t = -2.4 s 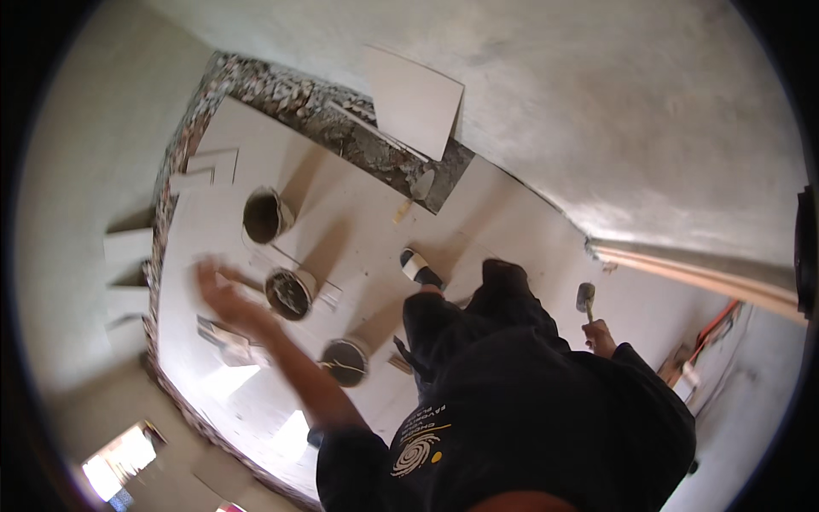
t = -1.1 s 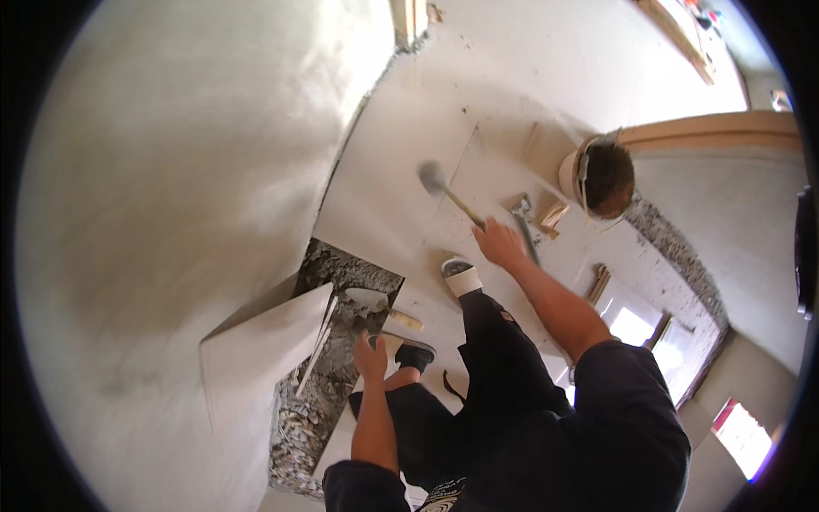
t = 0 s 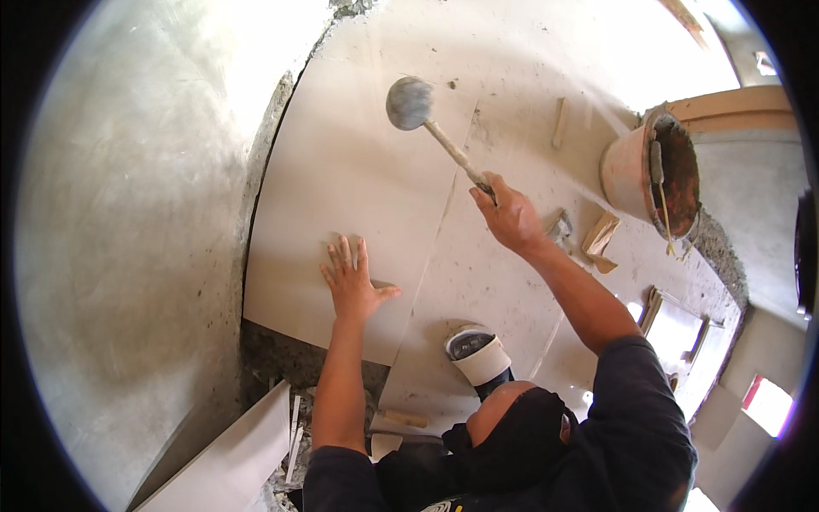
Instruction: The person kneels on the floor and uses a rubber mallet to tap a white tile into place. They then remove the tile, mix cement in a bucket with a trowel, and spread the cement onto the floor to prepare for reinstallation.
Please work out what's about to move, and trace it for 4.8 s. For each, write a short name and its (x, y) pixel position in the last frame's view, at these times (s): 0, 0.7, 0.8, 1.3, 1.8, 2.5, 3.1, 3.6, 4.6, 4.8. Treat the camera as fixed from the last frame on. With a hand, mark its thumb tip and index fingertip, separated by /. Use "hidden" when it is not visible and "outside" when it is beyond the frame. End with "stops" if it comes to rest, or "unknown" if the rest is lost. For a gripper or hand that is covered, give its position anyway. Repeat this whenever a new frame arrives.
rubber mallet with wooden handle: (413, 108) (394, 94) (417, 78) (461, 117) (456, 148) (387, 279) (388, 289) (355, 279) (310, 271) (310, 271)
left hand: (397, 293)/(360, 239) (383, 243)/(336, 193) (383, 240)/(336, 192) (406, 256)/(357, 204) (404, 328)/(354, 293) (389, 331)/(335, 303) unknown
right hand: (473, 192)/(482, 181) (442, 163)/(452, 161) (449, 166)/(458, 166) (476, 199)/(488, 204) (486, 243)/(495, 241) (450, 311)/(466, 299) (444, 312)/(461, 299) (413, 307)/(434, 294) (383, 299)/(403, 287) (378, 297)/(398, 284)

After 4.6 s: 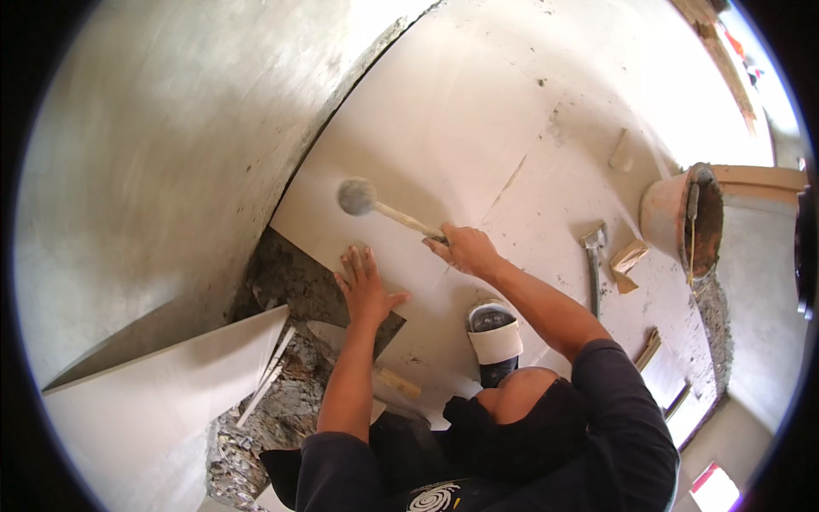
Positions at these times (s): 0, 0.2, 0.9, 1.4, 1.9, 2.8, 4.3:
rubber mallet with wooden handle: (361, 198) (363, 197) (431, 106) (454, 70) (486, 44) (482, 89) (475, 75)
right hand: (426, 248)/(446, 244) (423, 243)/(443, 238) (472, 178)/(486, 184) (486, 140)/(500, 148) (499, 115)/(511, 133) (513, 174)/(526, 185) (508, 158)/(523, 169)

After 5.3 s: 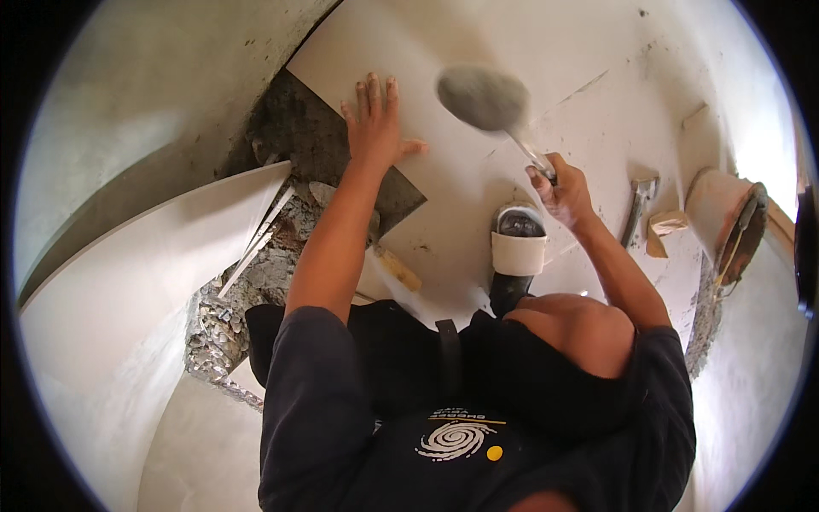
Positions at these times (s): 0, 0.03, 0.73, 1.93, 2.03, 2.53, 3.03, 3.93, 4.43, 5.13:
rubber mallet with wooden handle: (486, 102) (494, 114) (417, 39) (451, 65) (458, 76) (473, 47) (472, 56) outside outside outside
right hand: (525, 165)/(544, 168) (525, 167)/(546, 171) (502, 125)/(518, 123) (510, 145)/(532, 147) (514, 158)/(530, 158) (529, 148)/(547, 152) (521, 131)/(539, 137) (551, 39)/(565, 54) (589, 47)/(598, 71) (610, 60)/(615, 81)

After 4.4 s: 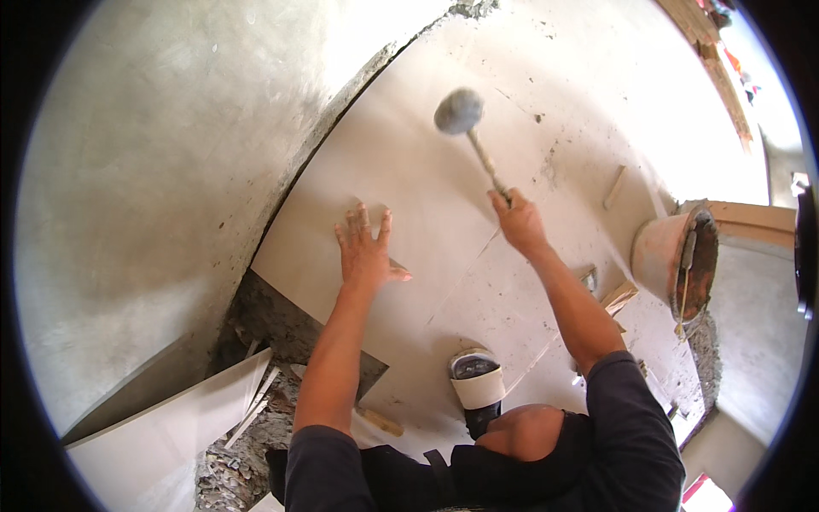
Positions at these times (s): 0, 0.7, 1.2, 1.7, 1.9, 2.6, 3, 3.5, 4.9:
rubber mallet with wooden handle: (461, 115) (526, 115) (503, 90) (475, 92) (440, 111) (457, 242) (378, 212) (326, 236) (494, 263)
right hand: (493, 195)/(508, 210) (514, 199)/(525, 213) (513, 196)/(523, 213) (500, 193)/(516, 209) (480, 189)/(500, 203) (483, 293)/(497, 290) (451, 291)/(468, 288) (411, 284)/(434, 278) (398, 416)/(411, 388)

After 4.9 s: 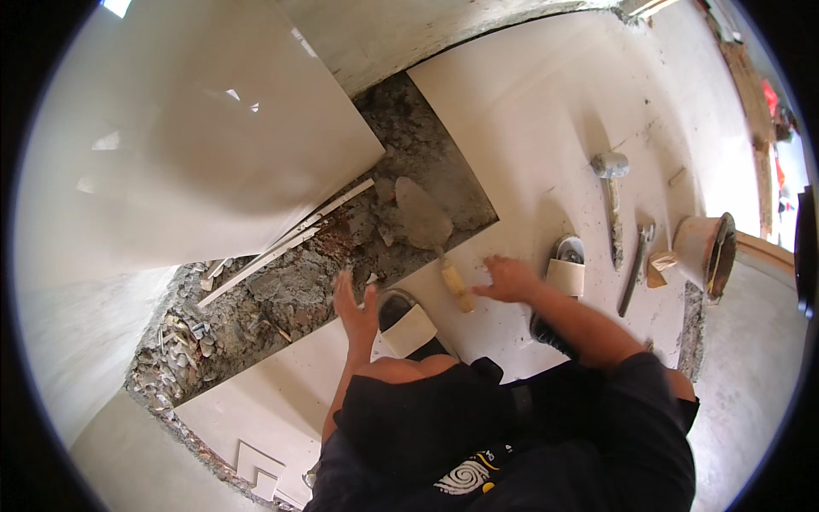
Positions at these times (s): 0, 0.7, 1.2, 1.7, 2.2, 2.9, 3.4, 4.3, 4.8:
rubber mallet with wooden handle: (610, 169) (610, 169) (610, 169) (610, 169) (610, 169) (610, 169) (610, 169) (548, 125) (555, 152)
steel trowel with wooden handle: (433, 237) (483, 153) (457, 158) (492, 255) (489, 203) (329, 282) (325, 276) stops
left hand: (369, 286)/(344, 271) (336, 308)/(307, 306) (338, 308)/(308, 305) (339, 307)/(310, 303) (338, 307)/(308, 304) (328, 315)/(300, 311) (394, 244)/(378, 211) (493, 200)/(473, 139) unknown
right hand: (475, 289)/(491, 265) (507, 222)/(524, 200) (481, 209)/(482, 174) (519, 305)/(526, 270) (510, 265)/(531, 241) (378, 307)/(385, 287) (619, 178)/(630, 169) (590, 185)/(593, 180) (587, 197)/(590, 196)

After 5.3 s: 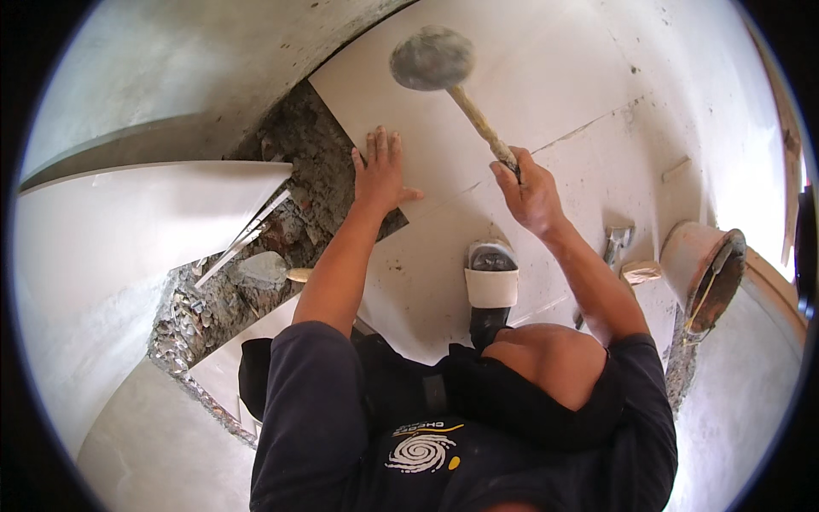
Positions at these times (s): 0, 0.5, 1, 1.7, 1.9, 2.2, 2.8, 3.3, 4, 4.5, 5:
rubber mallet with wooden handle: (435, 64) (449, 46) outside (550, 92) (563, 58) (541, 63) (523, 43) (537, 52) (520, 105) (526, 66) (393, 50)
left hand: (416, 196)/(393, 134) (421, 195)/(403, 131) (451, 164)/(448, 103) (455, 166)/(454, 105) (453, 167)/(454, 105) (453, 143)/(441, 80) (450, 125)/(423, 61) (467, 188)/(454, 117) (454, 191)/(453, 122) (433, 163)/(414, 97) (412, 157)/(381, 98)
right hand: (497, 170)/(508, 168) (503, 135)/(518, 139) (525, 98)/(533, 111) (569, 161)/(579, 173) (570, 150)/(577, 163) (571, 143)/(580, 154) (555, 110)/(563, 126) (559, 139)/(566, 157) (541, 179)/(551, 189) (547, 166)/(555, 176) (460, 133)/(478, 137)

